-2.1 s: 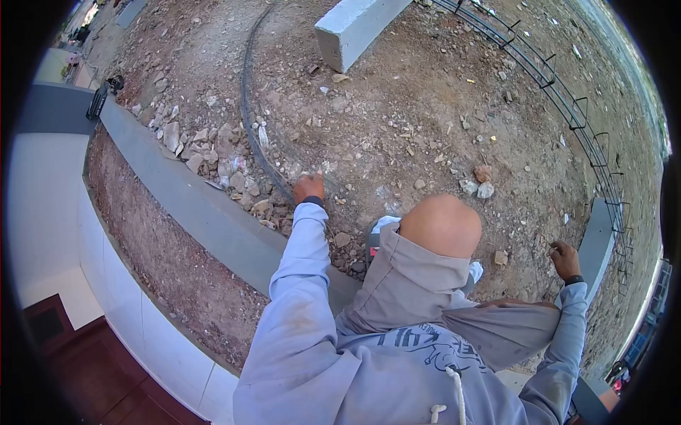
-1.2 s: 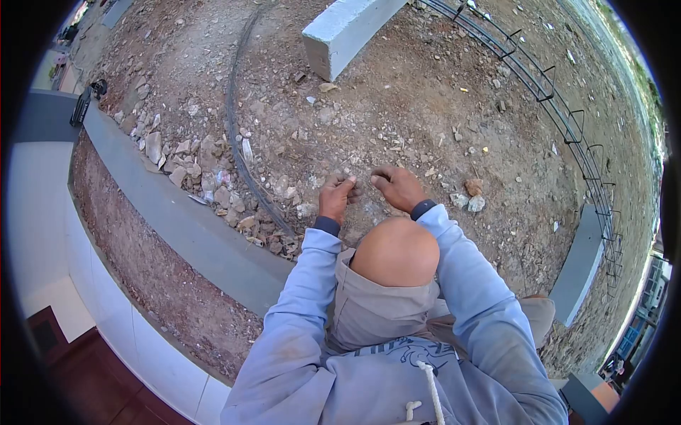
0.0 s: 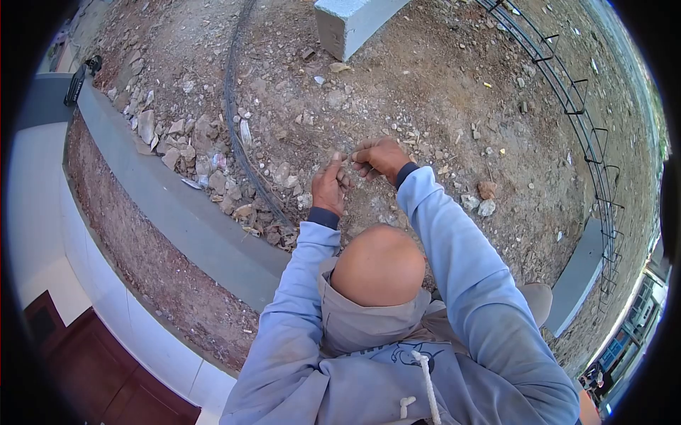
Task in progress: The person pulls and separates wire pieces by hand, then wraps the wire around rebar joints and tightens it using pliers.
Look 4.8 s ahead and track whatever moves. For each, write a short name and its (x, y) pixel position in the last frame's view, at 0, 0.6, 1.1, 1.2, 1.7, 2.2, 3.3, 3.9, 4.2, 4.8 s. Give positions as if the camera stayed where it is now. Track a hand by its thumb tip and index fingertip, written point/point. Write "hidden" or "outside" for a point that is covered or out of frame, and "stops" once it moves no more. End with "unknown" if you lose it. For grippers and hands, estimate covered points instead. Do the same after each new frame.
thin tie wire strand: (347, 158) (349, 162) (354, 183) (359, 183) (568, 261) (631, 331) (573, 256) (547, 269) (551, 267) (550, 284)
left hand: (337, 157)/(343, 159) (333, 160)/(341, 161) (327, 161)/(339, 163) (331, 164)/(345, 168) (298, 171)/(283, 170) (595, 306)/(592, 282) (578, 260)/(568, 263) (566, 254)/(559, 253) (580, 242)/(582, 223) (571, 263)/(567, 244)
right hand: (356, 156)/(353, 157) (365, 168)/(359, 167) (415, 222)/(412, 219) (422, 224)/(420, 222) (573, 282)/(567, 283) (622, 342)/(621, 336) (566, 291)/(555, 277) (534, 294)/(528, 285) (532, 297)/(528, 290) (540, 301)/(542, 296)

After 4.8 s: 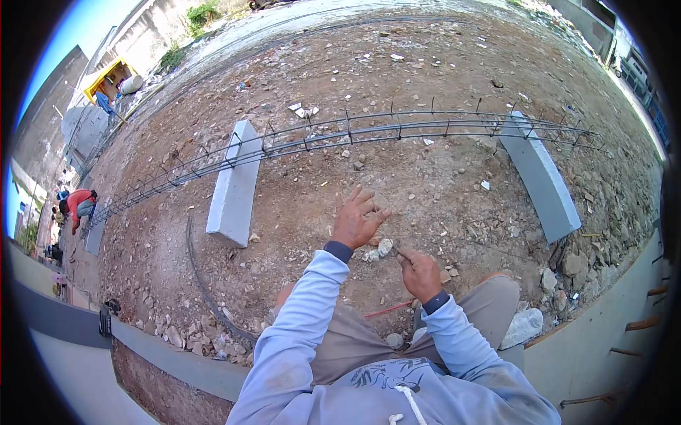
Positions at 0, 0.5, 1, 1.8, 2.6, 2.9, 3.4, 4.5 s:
thin tie wire strand: (389, 242) (395, 235) (398, 219) (381, 237) (380, 225) (390, 236) (389, 227) (380, 243)
left hand: (387, 214)/(379, 210) (388, 212)/(375, 223) (384, 211)/(372, 226) (389, 214)/(379, 229) (380, 203)/(376, 222) (381, 213)/(372, 227) (373, 211)/(366, 226) (377, 221)/(368, 232)
right hand: (401, 257)/(400, 253) (402, 246)/(402, 244) (404, 227)/(407, 232) (373, 254)/(376, 258) (384, 238)/(382, 251) (393, 243)/(397, 244) (395, 235)/(396, 233) (381, 268)/(383, 263)

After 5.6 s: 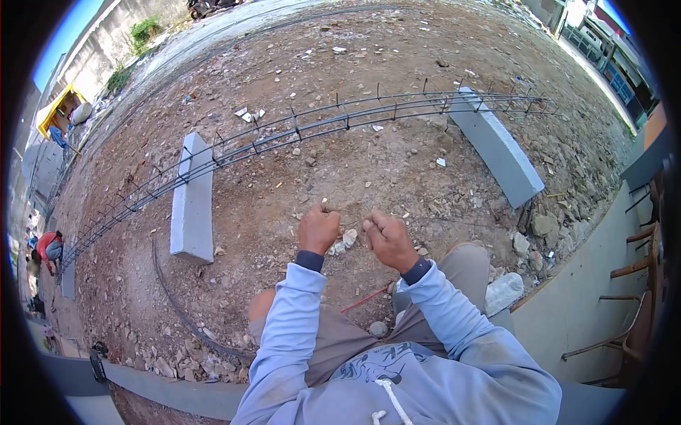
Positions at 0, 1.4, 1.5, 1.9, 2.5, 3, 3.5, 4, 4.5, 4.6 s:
thin tie wire strand: (355, 220) (351, 215) (350, 226) (331, 231) (327, 240) (326, 260) (306, 272) (310, 268) (302, 266) (302, 268)
left hand: (333, 213)/(328, 211) (316, 205)/(313, 201) (319, 209)/(316, 204) (310, 198)/(307, 194) (289, 201)/(287, 196) (275, 202)/(271, 198) (235, 207)/(233, 205) (210, 227)/(204, 221) (209, 261)/(206, 259) (204, 260)/(202, 258)
right hand: (367, 226)/(367, 228) (369, 220)/(370, 221) (366, 239)/(366, 238) (352, 241)/(351, 248) (369, 270)/(368, 281) (374, 291)/(374, 300) (381, 328)/(386, 331) (419, 288)/(415, 288) (403, 247)/(402, 249) (401, 259)/(402, 260)

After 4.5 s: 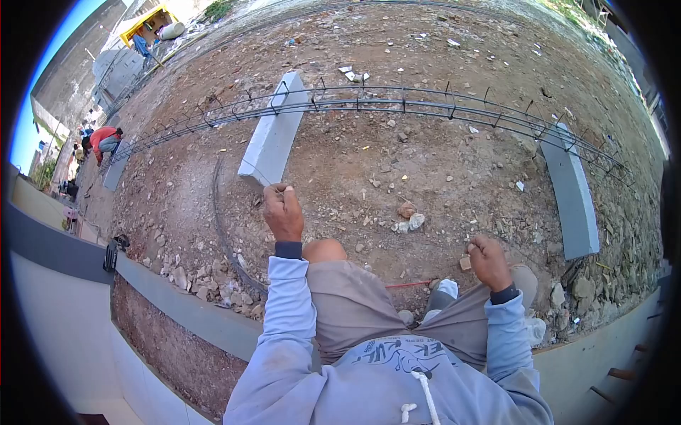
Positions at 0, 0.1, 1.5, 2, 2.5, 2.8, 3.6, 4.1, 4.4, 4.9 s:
thin tie wire strand: (378, 226) (376, 228) (349, 193) (339, 180) (356, 205) (367, 190) (376, 204) (382, 193) (376, 203) (374, 222)
left hand: (286, 189)/(283, 187) (282, 186)/(279, 184) (255, 187)/(253, 182) (288, 173)/(287, 170) (317, 178)/(318, 177) (320, 178)/(319, 177) (317, 179)/(313, 178) (320, 175)/(317, 181) (304, 175)/(302, 179) (299, 175)/(298, 178)
right hand: (472, 246)/(470, 247) (465, 257)/(465, 258) (432, 209)/(439, 188) (391, 184)/(376, 176) (394, 229)/(388, 228) (419, 194)/(416, 196) (436, 219)/(432, 219) (450, 196)/(448, 195) (446, 212)/(442, 218) (443, 255)/(441, 254)

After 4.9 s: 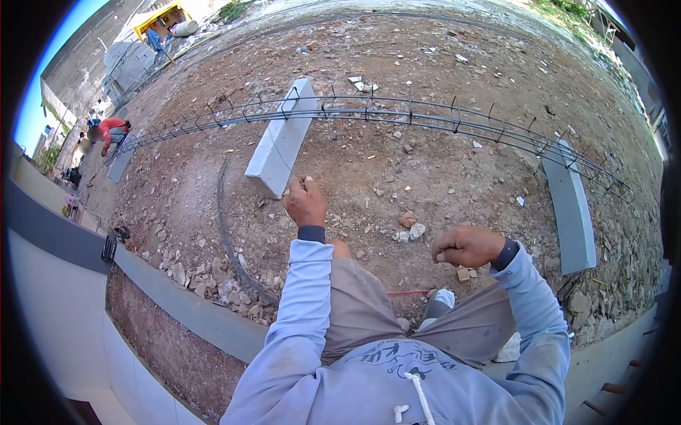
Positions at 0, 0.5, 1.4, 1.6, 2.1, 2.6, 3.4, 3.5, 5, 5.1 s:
thin tie wire strand: (378, 226) (387, 214) (395, 211) (397, 198) (387, 217) (389, 224) (375, 228) (377, 235) (398, 225) (401, 225)
left hand: (307, 178)/(306, 181) (319, 179)/(315, 183) (296, 179)/(293, 184) (300, 178)/(296, 184) (284, 179)/(280, 185) (287, 175)/(279, 177) (266, 192)/(266, 197) (258, 200)/(267, 201) (267, 202)/(273, 201) (280, 198)/(286, 198)
right hand: (442, 260)/(441, 259) (452, 233)/(451, 232) (486, 230)/(481, 236) (488, 203)/(486, 204) (492, 236)/(488, 237) (482, 249)/(480, 249) (473, 245)/(472, 245) (472, 261)/(473, 266) (501, 235)/(500, 242) (502, 236)/(503, 243)

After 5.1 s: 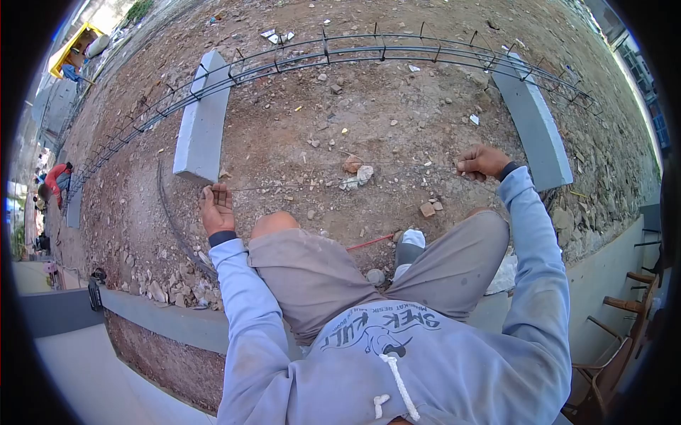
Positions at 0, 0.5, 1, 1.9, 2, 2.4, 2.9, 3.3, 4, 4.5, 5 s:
thin tie wire strand: hidden hidden (231, 286) (231, 237) (231, 237) (249, 231) (266, 224) (278, 216) (275, 195) (255, 202) (234, 210)
left hand: (206, 189)/(211, 186) (239, 240)/(240, 239) (240, 281)/(234, 287) (236, 231)/(237, 243) (236, 231)/(237, 241) (235, 227)/(238, 228) (247, 221)/(252, 221) (253, 210)/(260, 210) (241, 186)/(252, 189) (223, 190)/(235, 191) (211, 204)/(221, 205)
right hand: (459, 167)/(461, 174) (470, 166)/(472, 158) (412, 162)/(414, 155) (366, 227)/(371, 222) (366, 229)/(371, 224) (295, 208)/(296, 198) (288, 227)/(289, 216) (316, 220)/(317, 217) (293, 191)/(303, 196) (272, 201)/(278, 204) (240, 209)/(241, 204)

